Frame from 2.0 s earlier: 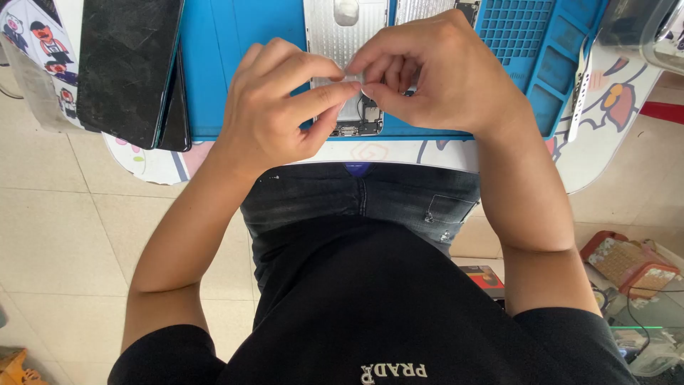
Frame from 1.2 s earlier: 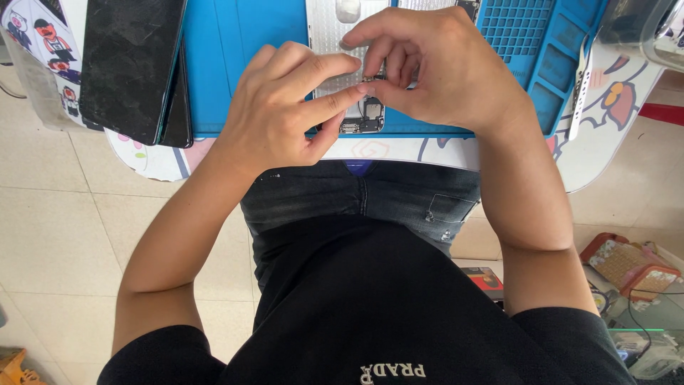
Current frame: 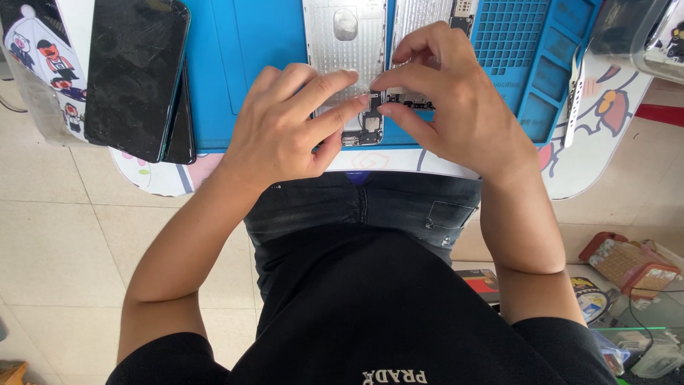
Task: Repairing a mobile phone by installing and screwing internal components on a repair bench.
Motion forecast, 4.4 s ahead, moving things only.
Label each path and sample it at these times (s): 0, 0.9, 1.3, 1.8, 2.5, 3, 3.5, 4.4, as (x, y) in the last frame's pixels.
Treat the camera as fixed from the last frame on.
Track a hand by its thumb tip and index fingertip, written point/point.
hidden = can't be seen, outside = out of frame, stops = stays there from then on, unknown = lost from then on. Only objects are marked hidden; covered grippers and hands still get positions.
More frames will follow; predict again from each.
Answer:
left hand: (334, 118)/(363, 103) (337, 118)/(364, 106) (355, 118)/(361, 112) (356, 118)/(367, 107) (356, 118)/(360, 104) (355, 118)/(358, 109) (359, 117)/(357, 99) (363, 113)/(364, 106)
right hand: (385, 111)/(380, 89) (388, 109)/(387, 99) (388, 109)/(391, 102) (384, 105)/(387, 101) (383, 102)/(388, 99) (388, 98)/(389, 96) (383, 98)/(387, 96) (395, 88)/(381, 92)

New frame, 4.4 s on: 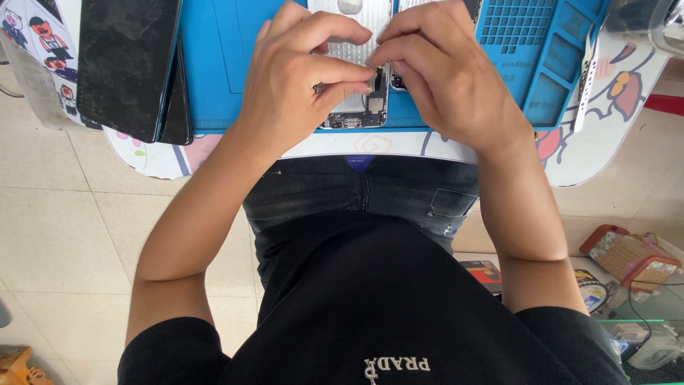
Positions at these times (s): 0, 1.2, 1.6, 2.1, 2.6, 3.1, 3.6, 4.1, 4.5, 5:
left hand: (367, 91)/(368, 82) (364, 91)/(367, 80) (365, 95)/(364, 87) (366, 95)/(361, 90) (350, 135)/(371, 125) (347, 141)/(362, 126) (339, 137)/(351, 120) (341, 108)/(357, 97) (337, 127)/(355, 115) (335, 127)/(353, 111)
right hand: (402, 63)/(387, 65) (398, 103)/(383, 82) (399, 101)/(377, 81) (406, 106)/(378, 92) (404, 101)/(381, 92) (399, 109)/(384, 96) (400, 108)/(383, 97) (390, 127)/(384, 98) (386, 122)/(387, 97) (399, 110)/(384, 95)

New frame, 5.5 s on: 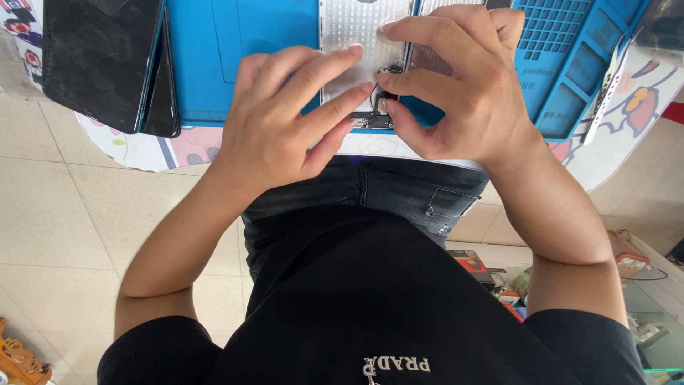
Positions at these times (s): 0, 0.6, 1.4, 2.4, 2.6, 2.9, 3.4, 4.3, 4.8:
left hand: (345, 121)/(360, 95) (368, 84)/(352, 84) (365, 94)/(351, 91) (364, 80)/(343, 83) (354, 95)/(344, 93) (326, 97)/(341, 101) (335, 100)/(364, 85) (353, 106)/(360, 97) (353, 110)/(356, 104)
right hand: (407, 106)/(393, 92) (400, 104)/(396, 101) (395, 112)/(393, 100) (387, 110)/(391, 93) (383, 104)/(387, 87) (392, 99)/(390, 82) (396, 96)/(393, 86) (402, 100)/(401, 86) (402, 102)/(401, 86)

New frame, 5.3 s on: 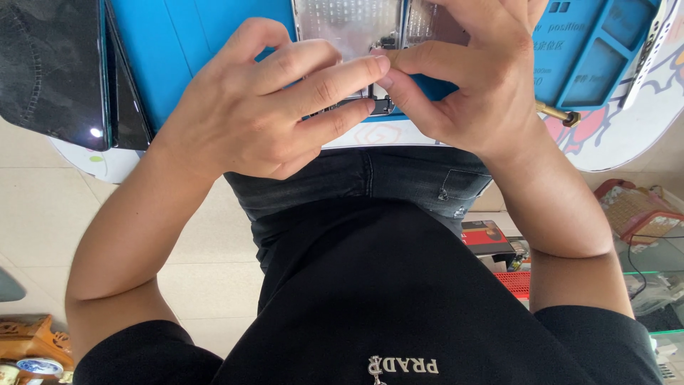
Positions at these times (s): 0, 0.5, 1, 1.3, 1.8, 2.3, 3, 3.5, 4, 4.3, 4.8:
black loudspeaker module with antenna cable: (379, 93) (379, 95) (380, 90) (383, 91) (383, 88) (378, 88) (372, 86) (365, 94) (368, 89) (370, 88) (373, 92)
left hand: (344, 113)/(356, 98) (329, 129)/(347, 113) (323, 132)/(346, 115) (300, 101)/(352, 88) (301, 100)/(342, 87) (303, 99)/(342, 82) (307, 99)/(348, 78) (296, 98)/(333, 91) (309, 100)/(332, 95) (306, 96)/(331, 91) (295, 104)/(332, 93)
right hand: (403, 87)/(398, 65) (404, 87)/(399, 69) (403, 97)/(395, 74) (405, 95)/(395, 73) (393, 113)/(394, 77) (396, 103)/(390, 69) (387, 107)/(379, 69) (396, 98)/(372, 74) (404, 91)/(377, 69) (405, 88)/(378, 69) (402, 88)/(385, 59)

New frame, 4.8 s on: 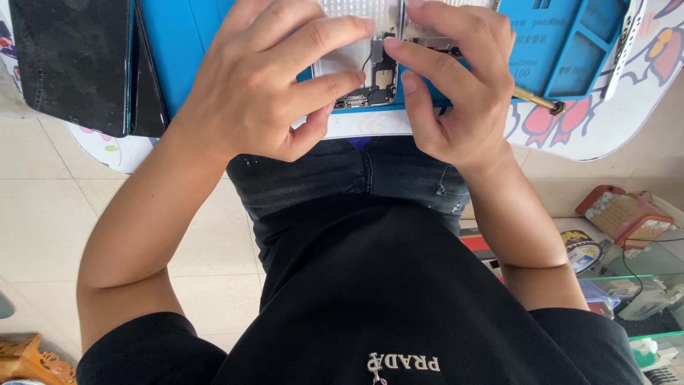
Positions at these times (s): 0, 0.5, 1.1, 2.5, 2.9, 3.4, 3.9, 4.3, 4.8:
black loudspeaker module with antenna cable: (384, 77) (384, 77) (382, 79) (350, 67) stops
gold precision screwdriver: (527, 96) (527, 96) (527, 96) (476, 92) (492, 77) (451, 79) (439, 146) (401, 149) (391, 125)
small metal bracket: hidden hidden hidden (224, 106) (223, 95) (235, 94) (290, 131) (337, 146) (346, 149)
left hand: (307, 91)/(343, 81) (330, 98)/(355, 92) (330, 121)/(349, 106) (197, 88)/(183, 63) (237, 99)/(217, 96) (242, 91)/(218, 93) (291, 126)/(272, 129) (329, 151)/(317, 141) (347, 169)/(338, 146)
right hand: (408, 75)/(394, 46) (410, 73)/(397, 47) (407, 79)/(397, 46) (466, 90)/(473, 81) (487, 75)/(487, 74) (447, 66)/(453, 63) (378, 141)/(408, 108) (351, 143)/(356, 130) (349, 161)/(366, 156)

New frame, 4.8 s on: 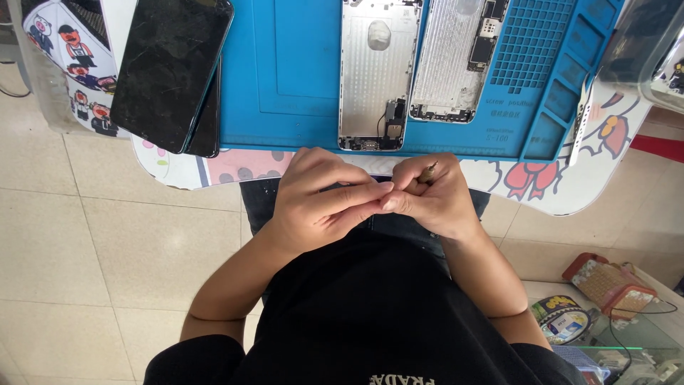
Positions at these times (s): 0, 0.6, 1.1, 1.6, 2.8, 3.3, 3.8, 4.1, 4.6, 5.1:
gold precision screwdriver: (427, 174) (436, 179) (419, 148) (413, 144) (419, 173) (427, 172) (428, 173) (425, 157) (319, 124) (326, 126)
small metal bracket: (389, 189) (381, 193) (381, 143) (374, 144) (379, 145) (379, 145) (378, 146) (378, 146) hidden hidden
left hand: (389, 206)/(387, 186) (381, 195)/(372, 190) (367, 176)/(369, 165) (362, 162)/(369, 139) (367, 159)/(374, 143) (366, 159)/(374, 144) (367, 177)/(369, 162) (288, 159)/(293, 137) (274, 129)/(289, 108) (279, 130)/(300, 107)
right hand: (386, 200)/(398, 198) (390, 193)/(391, 187) (389, 147)/(397, 142) (384, 143)/(393, 139) (387, 161)/(388, 143) (385, 166)/(401, 138) (387, 169)/(411, 140) (417, 158)/(434, 147) (336, 136)/(325, 121) (338, 138)/(328, 124)

